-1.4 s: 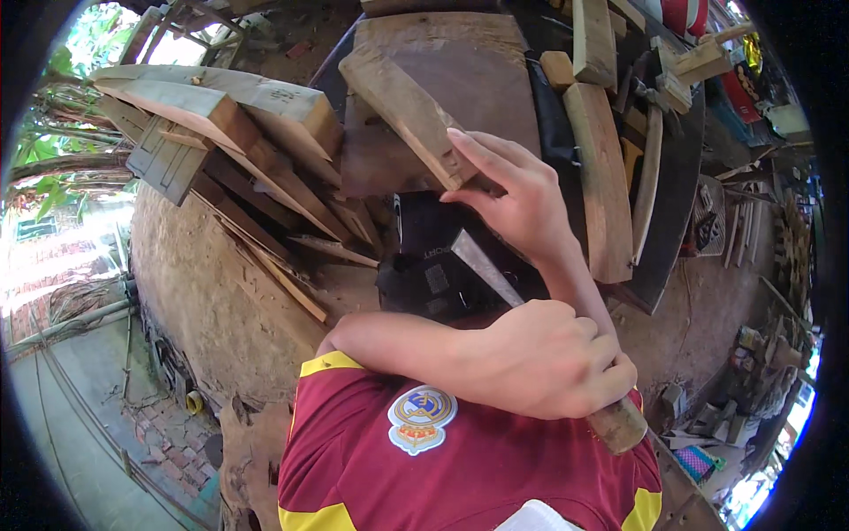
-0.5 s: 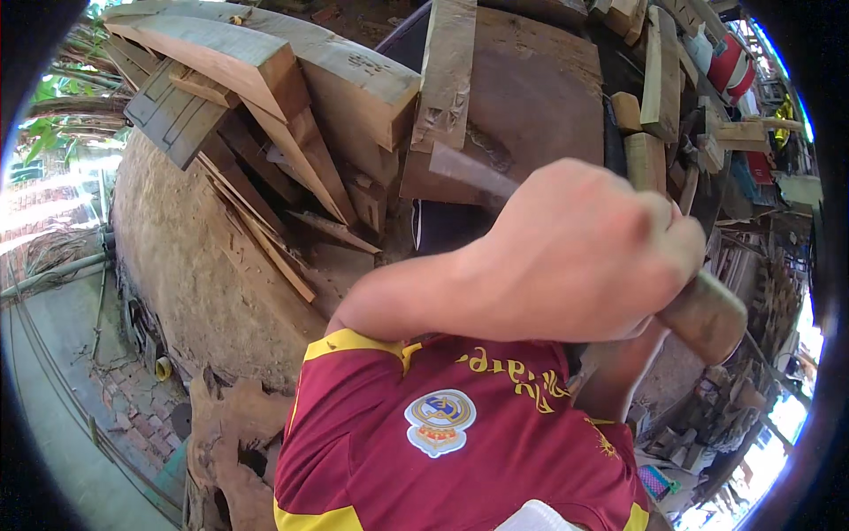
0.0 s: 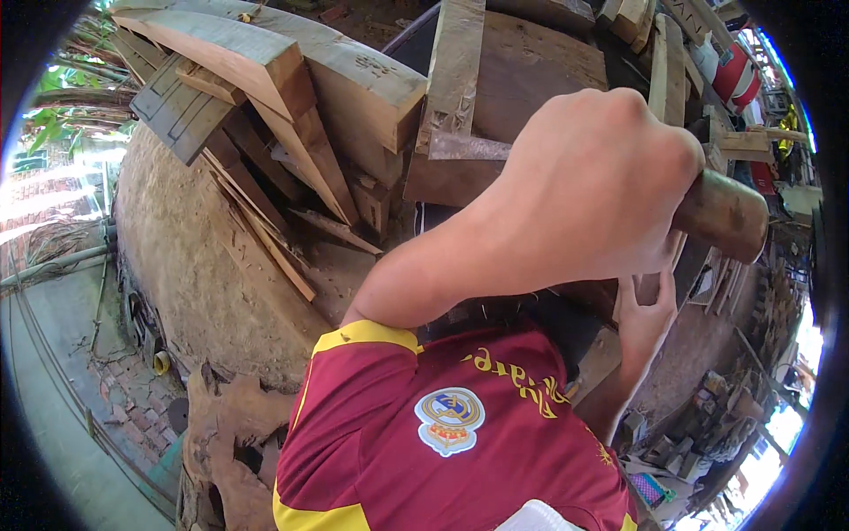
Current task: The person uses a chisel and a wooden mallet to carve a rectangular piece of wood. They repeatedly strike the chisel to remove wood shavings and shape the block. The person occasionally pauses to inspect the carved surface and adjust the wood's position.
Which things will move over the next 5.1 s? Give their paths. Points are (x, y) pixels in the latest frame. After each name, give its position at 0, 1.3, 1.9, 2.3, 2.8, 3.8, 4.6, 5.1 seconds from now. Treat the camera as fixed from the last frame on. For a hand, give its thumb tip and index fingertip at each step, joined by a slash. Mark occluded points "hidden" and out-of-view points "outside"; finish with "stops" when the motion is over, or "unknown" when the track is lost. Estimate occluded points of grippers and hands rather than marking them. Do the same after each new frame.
wooden-handled chisel: (577, 173) (573, 136) (571, 139) (575, 133) (569, 123) (406, 192) (453, 165) (491, 200)
rectangular wood piece with carved end: (454, 73) (454, 73) (454, 73) (454, 73) (454, 73) (483, 85) (523, 97) (515, 125)
curved wooden block mallet: (647, 281) (648, 230) (668, 244) (749, 288) (756, 262) (711, 270) (648, 239) (638, 250)
left hand: (649, 211)/(646, 185) (640, 176)/(636, 155) (643, 178)/(647, 151) (648, 170)/(646, 137) (640, 152)/(631, 125) (464, 184)/(413, 153) (477, 186)/(493, 136) (537, 191)/(542, 129)
right hand: (625, 269)/(664, 247) (625, 268)/(669, 236) (649, 273)/(681, 250) (708, 303)/(749, 293) (690, 275)/(756, 281) (649, 299)/(708, 286) (586, 306)/(645, 264) (575, 315)/(636, 278)

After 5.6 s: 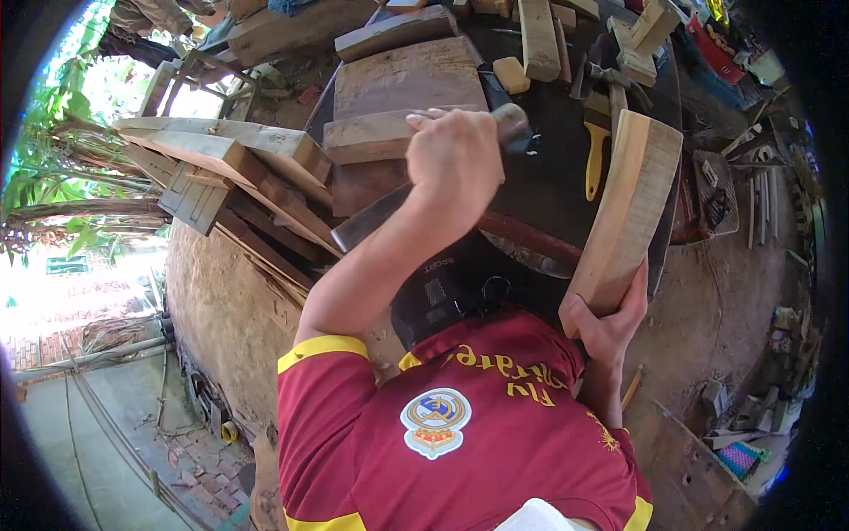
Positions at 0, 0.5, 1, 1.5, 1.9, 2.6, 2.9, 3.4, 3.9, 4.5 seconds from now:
wooden-handled chisel: (427, 186) (488, 215) (543, 185) (541, 179) (540, 177) (543, 195) (542, 188) (544, 175) stops
curved wooden block mallet: (629, 210) (648, 233) (692, 268) (691, 268) (693, 265) (689, 266) stops
left hand: (466, 143)/(448, 122) (536, 226)/(537, 213) (587, 216)/(592, 204) (579, 207)/(588, 192) (579, 202)/(586, 188) (589, 239)/(583, 216) (596, 247)/(588, 218) (587, 213)/(585, 197) (584, 210)/(583, 198) (581, 204)/(579, 192)
right hand: (576, 294)/(627, 236) (596, 296)/(649, 251) (639, 310)/(688, 288) (641, 310)/(689, 290) (645, 308)/(689, 286) (642, 306)/(687, 284) stops

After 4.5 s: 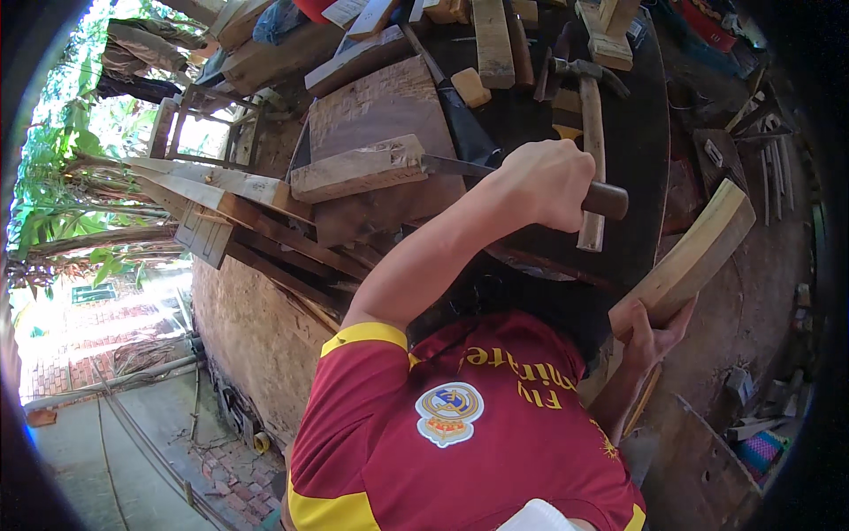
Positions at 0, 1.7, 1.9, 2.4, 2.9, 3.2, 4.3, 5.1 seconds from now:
wooden-handled chisel: (520, 179) (511, 169) (510, 159) (506, 146) (502, 146) (492, 178) (343, 178) (345, 186)
rectangular wood piece with carved end: (358, 169) (358, 169) (358, 169) (358, 169) (358, 169) (358, 169) (365, 142) (369, 176)
curved wooden block mallet: (688, 259) (727, 304) (635, 233) (624, 211) (621, 202) (682, 226) (660, 225) (657, 219)
left hand: (562, 209)/(561, 197) (554, 192)/(550, 178) (549, 181)/(542, 166) (548, 170)/(541, 154) (544, 160)/(538, 146) (529, 183)/(522, 172) (360, 166)/(340, 150) (367, 188)/(355, 161)
right hand: (640, 302)/(689, 282) (671, 301)/(718, 313) (602, 308)/(654, 258) (609, 295)/(661, 242) (617, 268)/(664, 232) (637, 284)/(685, 243) (635, 281)/(677, 234) (633, 278)/(673, 227)

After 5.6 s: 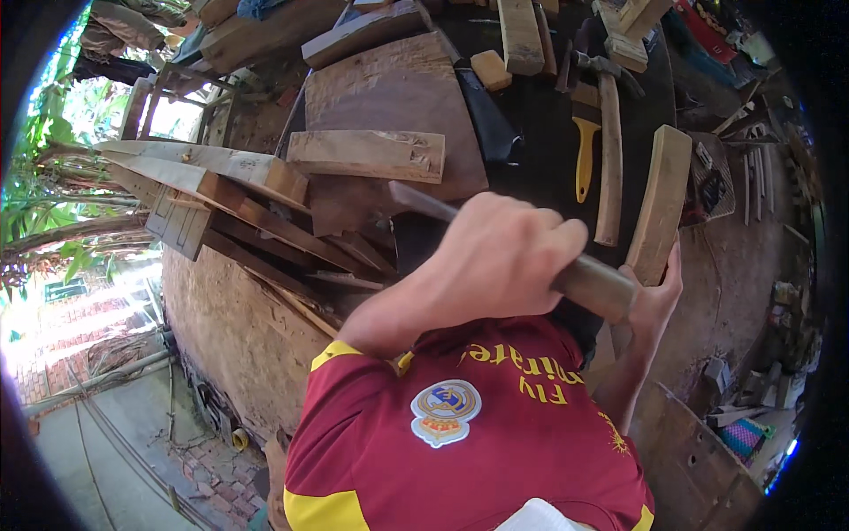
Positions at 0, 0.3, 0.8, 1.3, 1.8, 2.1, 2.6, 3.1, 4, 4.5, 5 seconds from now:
wooden-handled chisel: (504, 243) (533, 211) (536, 185) (379, 192) (412, 215) (535, 240) (530, 201) (531, 198) (522, 186) (523, 178) (518, 169)
rectangular wood piece with carved end: (366, 155) (366, 155) (355, 149) (348, 160) (357, 163) stops
curved wooden block mallet: (659, 206) (663, 203) (655, 214) (657, 215) (655, 213) (657, 210) (656, 201) (656, 199) (695, 294) (696, 299) (699, 288)
left hand: (558, 267)/(547, 250) (579, 253)/(578, 223) (431, 179)/(428, 130) (430, 182)/(423, 138) (444, 212)/(492, 157) (579, 264)/(587, 245) (583, 237)/(580, 216) (584, 231)/(578, 214) (573, 214)/(568, 197) (568, 204)/(565, 189) (564, 192)/(563, 178)
right hand: (634, 265)/(672, 223) (622, 262)/(665, 226) (629, 267)/(667, 227) (628, 268)/(669, 230) (626, 268)/(668, 229) (616, 262)/(664, 225) (621, 267)/(663, 223) (622, 266)/(664, 223) (639, 306)/(689, 309) (641, 307)/(690, 317) (645, 307)/(697, 312)

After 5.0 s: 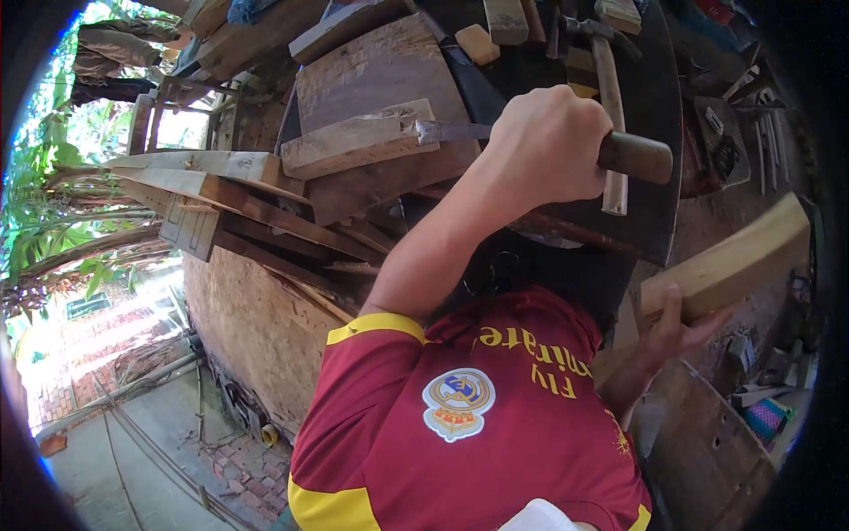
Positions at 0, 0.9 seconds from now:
wooden-handled chisel: (537, 139) (529, 123)
left hand: (588, 162)/(585, 146) (578, 138)/(574, 122)
right hand: (677, 283)/(727, 287) (665, 257)/(716, 257)

